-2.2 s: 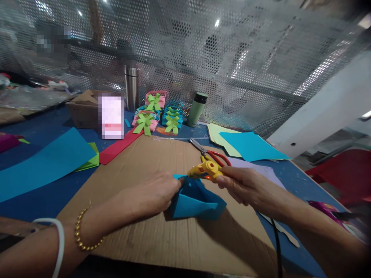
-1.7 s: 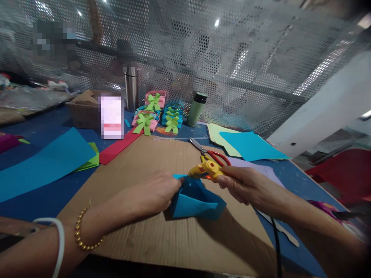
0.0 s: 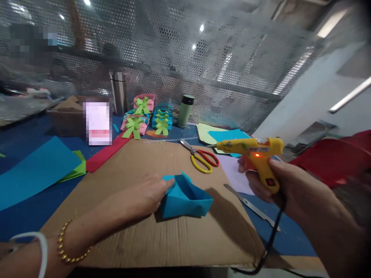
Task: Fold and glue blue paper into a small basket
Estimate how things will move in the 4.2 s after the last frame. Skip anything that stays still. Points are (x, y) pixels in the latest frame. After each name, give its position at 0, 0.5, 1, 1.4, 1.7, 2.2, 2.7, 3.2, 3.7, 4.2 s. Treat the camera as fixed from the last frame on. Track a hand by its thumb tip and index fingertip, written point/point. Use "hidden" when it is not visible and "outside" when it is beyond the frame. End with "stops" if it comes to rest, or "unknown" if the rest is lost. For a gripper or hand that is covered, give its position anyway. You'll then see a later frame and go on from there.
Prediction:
yellow glue gun: (259, 154) (265, 182) (254, 182) stops
right hand: (264, 157)/(243, 168) (280, 190)/(271, 181) (261, 185)/(257, 174) (190, 171)/(182, 172) (183, 177)/(178, 179) (182, 194)/(177, 183) (182, 185)/(176, 181) (183, 185)/(175, 180) (183, 193)/(174, 182) (192, 174)/(185, 175)

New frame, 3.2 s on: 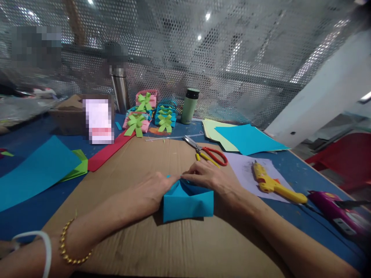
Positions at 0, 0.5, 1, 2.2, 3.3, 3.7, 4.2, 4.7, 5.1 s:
blue paper basket: (187, 202) (187, 202) (187, 201) (186, 202) (183, 202) (186, 191) stops
left hand: (176, 193)/(183, 185) (180, 194)/(182, 186) (178, 196)/(180, 187) (174, 176)/(169, 179) (174, 177)/(171, 179) (180, 173)/(174, 166) (178, 168)/(180, 166) (179, 167)/(177, 163) (180, 167)/(176, 163)
right hand: (188, 186)/(180, 181) (188, 195)/(179, 182) (198, 174)/(191, 175) (191, 182)/(191, 180) (196, 183)/(198, 185) (197, 173)/(201, 175) (199, 171)/(202, 173) (201, 173)/(198, 169) (203, 172)/(198, 166)

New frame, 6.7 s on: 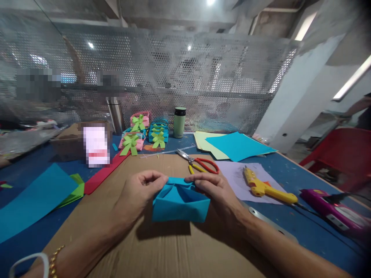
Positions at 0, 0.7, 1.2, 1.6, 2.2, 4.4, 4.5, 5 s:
blue paper basket: (180, 201) (177, 203) (176, 209) (177, 210) (177, 213) (176, 215) (175, 215) (175, 212)
left hand: (167, 179)/(165, 183) (170, 184)/(170, 173) (173, 186)/(172, 192) (173, 184)/(173, 194) (174, 188)/(175, 195) (173, 190)/(173, 194) (172, 189)/(172, 193) (172, 187)/(172, 192)
right hand: (190, 181)/(186, 180) (188, 183)/(188, 180) (187, 188)/(184, 181) (183, 188)/(180, 185) (175, 191)/(182, 195) (181, 188)/(197, 200) (182, 184)/(198, 199) (181, 186)/(194, 200)

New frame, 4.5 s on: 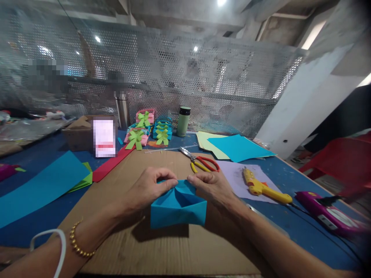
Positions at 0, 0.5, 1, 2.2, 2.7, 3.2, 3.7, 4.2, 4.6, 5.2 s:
blue paper basket: (179, 205) (179, 202) (181, 207) (185, 199) (184, 204) (183, 205) (181, 202) (181, 207) (182, 205) (185, 200)
left hand: (177, 181)/(176, 185) (177, 179)/(176, 184) (178, 183)/(177, 187) (179, 174)/(175, 182) (180, 179)/(178, 183) (181, 184)/(178, 185) (178, 183)/(175, 183) (178, 185)/(177, 186) (181, 183)/(177, 184) (178, 180)/(175, 182)
right hand: (187, 177)/(200, 192) (186, 178)/(197, 192) (180, 183)/(184, 192) (186, 176)/(190, 186) (183, 178)/(188, 189) (179, 182)/(185, 189) (181, 178)/(192, 186) (177, 183)/(188, 191) (179, 181)/(185, 188) (181, 182)/(185, 184)

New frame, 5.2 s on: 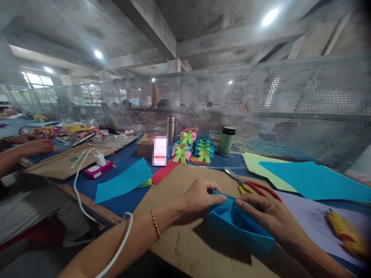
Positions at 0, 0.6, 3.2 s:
blue paper basket: (239, 225) (241, 224) (246, 244)

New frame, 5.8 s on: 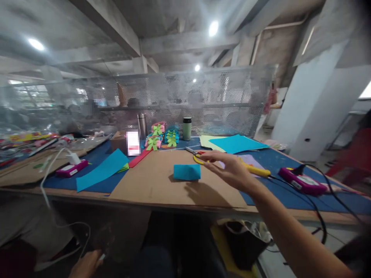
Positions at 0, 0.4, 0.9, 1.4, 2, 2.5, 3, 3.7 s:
blue paper basket: (187, 172) (187, 172) (182, 165) (179, 163) (182, 172) (180, 167) (180, 167) (180, 170)
white charging cable: (56, 224) (62, 211) stops
left hand: (101, 262)/(106, 257) (141, 233)/(151, 227) (175, 149)/(180, 157) (180, 155)/(181, 152) (182, 160)/(179, 163) (180, 157)/(176, 161) (179, 157)/(176, 161) (180, 160)/(179, 162)
right hand: (206, 163)/(200, 158) (192, 167)/(190, 166) (194, 174)/(190, 176) (187, 145)/(187, 150) (181, 163)/(186, 166) (186, 152)/(187, 159) (185, 159)/(192, 164) (184, 161)/(189, 167)

